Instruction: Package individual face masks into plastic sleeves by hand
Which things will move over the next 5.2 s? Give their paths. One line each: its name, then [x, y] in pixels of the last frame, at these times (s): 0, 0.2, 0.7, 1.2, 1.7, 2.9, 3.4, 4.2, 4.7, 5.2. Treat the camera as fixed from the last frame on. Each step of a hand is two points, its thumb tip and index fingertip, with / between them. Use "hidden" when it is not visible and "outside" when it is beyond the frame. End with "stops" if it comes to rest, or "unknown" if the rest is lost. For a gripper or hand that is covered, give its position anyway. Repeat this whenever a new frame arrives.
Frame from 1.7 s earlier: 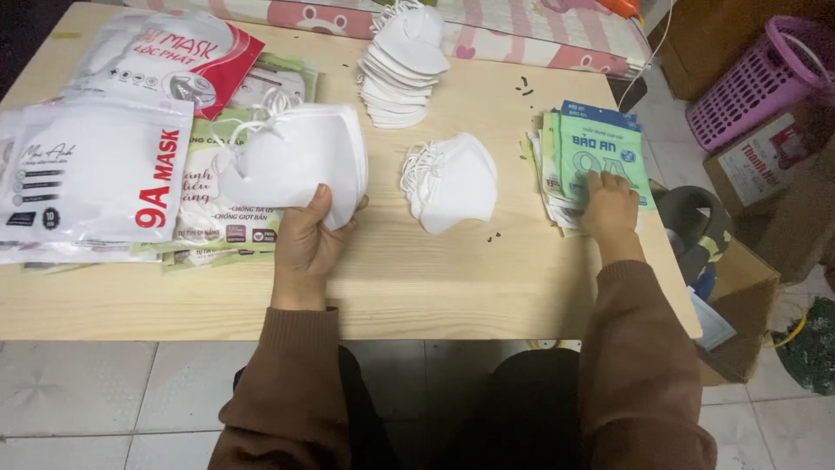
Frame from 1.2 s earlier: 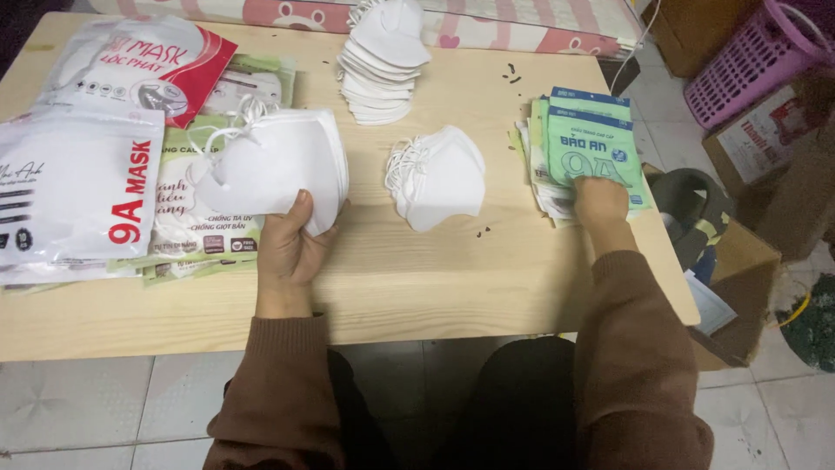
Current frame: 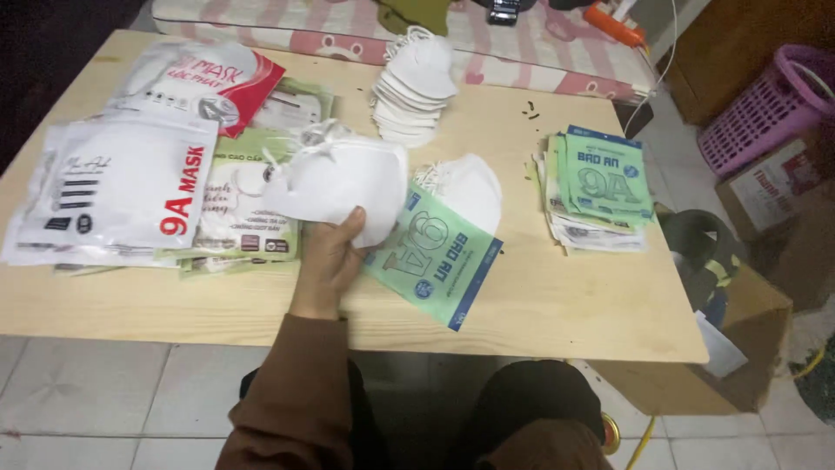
bundle of white face masks: [342, 185] [365, 194] [463, 241] [502, 257] [544, 264] [509, 287] [495, 296] hidden hidden hidden
green Bao An 9A plastic sleeve: [434, 257] [446, 267] [437, 254] [437, 254] [432, 246] [416, 254] [436, 267] [447, 291] [459, 302] [449, 249]
left hand: [371, 205]/[365, 178] [389, 215]/[384, 193] [476, 262]/[444, 239] [460, 251]/[450, 225] [482, 294]/[471, 266] [464, 276]/[461, 243] [491, 287]/[494, 253] [508, 302]/[500, 264] [465, 264]/[465, 265] [398, 212]/[398, 208]

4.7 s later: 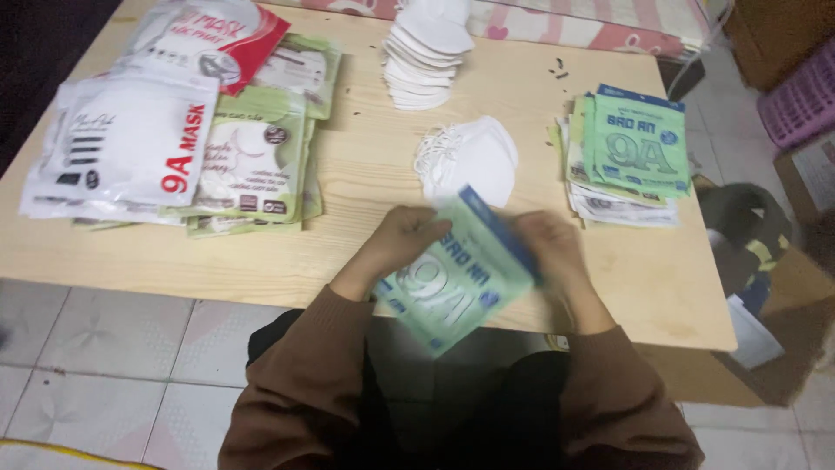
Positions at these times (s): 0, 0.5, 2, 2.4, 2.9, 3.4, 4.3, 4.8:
green Bao An 9A plastic sleeve: [455, 273] [446, 218] [127, 125] stops
white folded face mask: [476, 159] [476, 159] [476, 159] [475, 175] [465, 179] [457, 190] [449, 223] [427, 237]
left hand: [457, 231]/[458, 233] [385, 174]/[387, 170] [339, 177]/[323, 149] [398, 186]/[392, 170] [405, 193]/[404, 175] [417, 194]/[415, 182] [434, 210]/[436, 199] [418, 203]/[421, 191]
right hand: [514, 232]/[511, 224] [440, 239]/[443, 222] [458, 163]/[470, 142] [487, 186]/[522, 153] [495, 183]/[513, 160] [483, 187]/[500, 166] [442, 234]/[443, 220] [476, 188]/[498, 159]

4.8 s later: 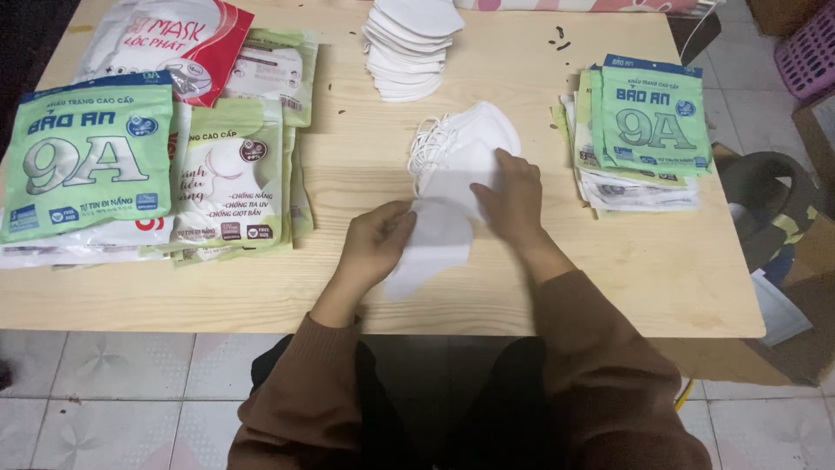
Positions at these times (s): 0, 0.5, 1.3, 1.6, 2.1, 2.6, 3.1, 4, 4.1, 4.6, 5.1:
white folded face mask: [463, 170] [464, 175] [441, 252] [433, 253] [432, 253] [434, 257] [422, 259] [421, 259] [421, 260] [417, 257] hidden
white folded face mask: hidden hidden [464, 157] [464, 157] [464, 157] [464, 157] [464, 157] [465, 174] [464, 174] [485, 171] [445, 249]
left hand: [415, 216]/[417, 202] [411, 213]/[422, 206] [399, 208]/[413, 205] [408, 211]/[425, 214] [412, 215]/[425, 212] [416, 213]/[429, 213] [417, 216]/[426, 210] [414, 218]/[423, 211] [415, 218]/[423, 211] [410, 214]/[419, 207] [399, 207]/[409, 200]
right hand: [477, 187]/[499, 153] [482, 186]/[496, 161] [469, 223]/[463, 201] [452, 226]/[446, 209] [450, 219]/[446, 206] [444, 225]/[442, 216] [487, 168]/[490, 161] [503, 181]/[511, 168] [504, 183]/[514, 167] [535, 150]/[537, 151] [459, 209]/[457, 196]

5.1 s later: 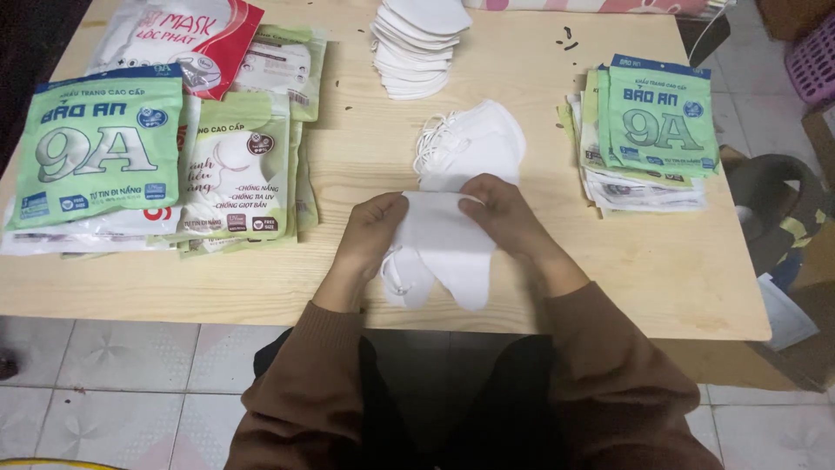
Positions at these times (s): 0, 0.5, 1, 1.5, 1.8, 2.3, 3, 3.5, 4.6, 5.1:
white folded face mask: [449, 243] [434, 248] [434, 252] [434, 247] [428, 246] hidden hidden hidden hidden hidden
white folded face mask: [475, 146] [475, 146] [475, 146] [483, 165] [505, 152] [454, 245] [443, 251] [466, 232] [437, 254] [428, 254]
white folded face mask: hidden hidden hidden hidden hidden [477, 145] [477, 145] [477, 145] [474, 150] [479, 196]
left hand: [404, 202]/[414, 195] [409, 203]/[417, 197] [409, 204]/[416, 197] [409, 202]/[417, 197] [405, 204]/[409, 199] [407, 202]/[419, 194] [414, 205]/[427, 200] [405, 204]/[418, 199] [418, 211]/[427, 201] [410, 206]/[418, 197]
right hand: [464, 205]/[462, 192] [445, 208]/[447, 197] [500, 177]/[522, 156] [511, 166]/[521, 160] [532, 147]/[542, 139] [474, 212]/[465, 190] [456, 220]/[448, 201] [476, 198]/[470, 189] [500, 168]/[528, 139] [507, 169]/[506, 165]

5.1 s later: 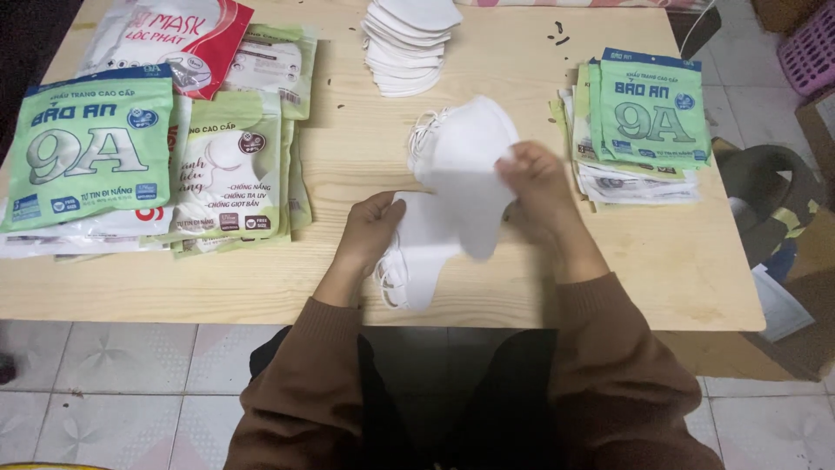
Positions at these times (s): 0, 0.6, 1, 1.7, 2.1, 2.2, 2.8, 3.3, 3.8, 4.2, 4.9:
white folded face mask: [472, 189] [430, 238] [433, 242] [429, 244] [414, 252] hidden hidden hidden hidden hidden hidden
white folded face mask: hidden [469, 139] [469, 139] [474, 142] [463, 215] [441, 230] [429, 239] [431, 241] [428, 245] [418, 243] [409, 248]
white folded face mask: hidden hidden hidden hidden [471, 134] [471, 134] [471, 134] [466, 139] [483, 141] [482, 170] [463, 204]
left hand: [405, 201]/[413, 193] [400, 200]/[407, 195] [412, 203]/[418, 193] [408, 203]/[414, 193] [405, 201]/[412, 191] [403, 199]/[411, 190] [407, 202]/[412, 190] [405, 214]/[421, 197] [400, 219]/[414, 202] [392, 218]/[410, 203] [394, 186]/[407, 192]
right hand: [501, 162]/[499, 158] [449, 205]/[450, 197] [491, 160]/[518, 139] [519, 143]/[526, 141] [483, 185]/[486, 178] [468, 196]/[470, 191] [479, 173]/[481, 170] [492, 157]/[512, 141] [524, 137]/[534, 129] [527, 161]/[531, 156] [487, 164]/[490, 162]

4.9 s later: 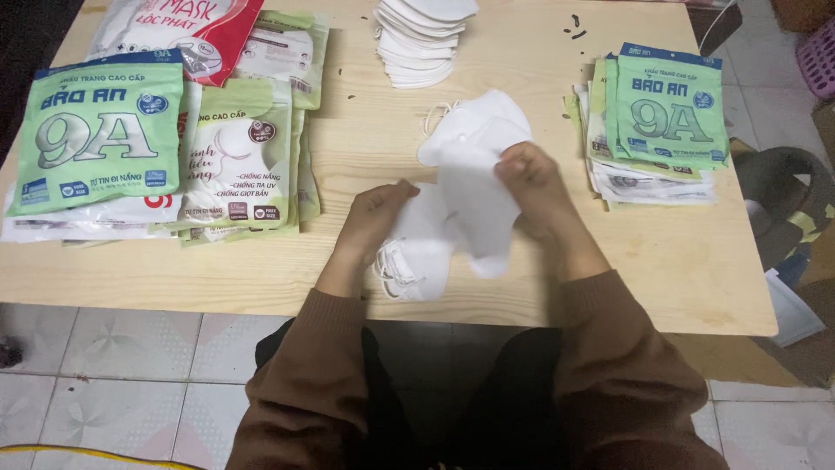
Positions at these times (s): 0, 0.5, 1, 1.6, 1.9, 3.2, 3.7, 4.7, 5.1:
white folded face mask: [476, 202] [426, 235] [425, 224] hidden hidden hidden hidden hidden hidden
white folded face mask: hidden [490, 164] [507, 157] [448, 220] [435, 227] [422, 226] hidden hidden hidden
white folded face mask: hidden hidden hidden [493, 148] [493, 148] [508, 138] [443, 227] [465, 217] [435, 236]
left hand: [404, 182]/[417, 188] [402, 193]/[406, 191] [393, 180]/[405, 176] [401, 182]/[415, 178] [405, 182]/[417, 177] [392, 183]/[401, 177] [401, 186]/[410, 178] [398, 187]/[409, 181] [413, 192]/[421, 184]
right hand: [499, 162]/[502, 160] [509, 162]/[521, 149] [540, 142]/[549, 133] [465, 185]/[465, 178] [454, 187]/[455, 184] [557, 131]/[566, 120] [468, 191]/[472, 178] [480, 182]/[480, 172] [453, 197]/[454, 186]

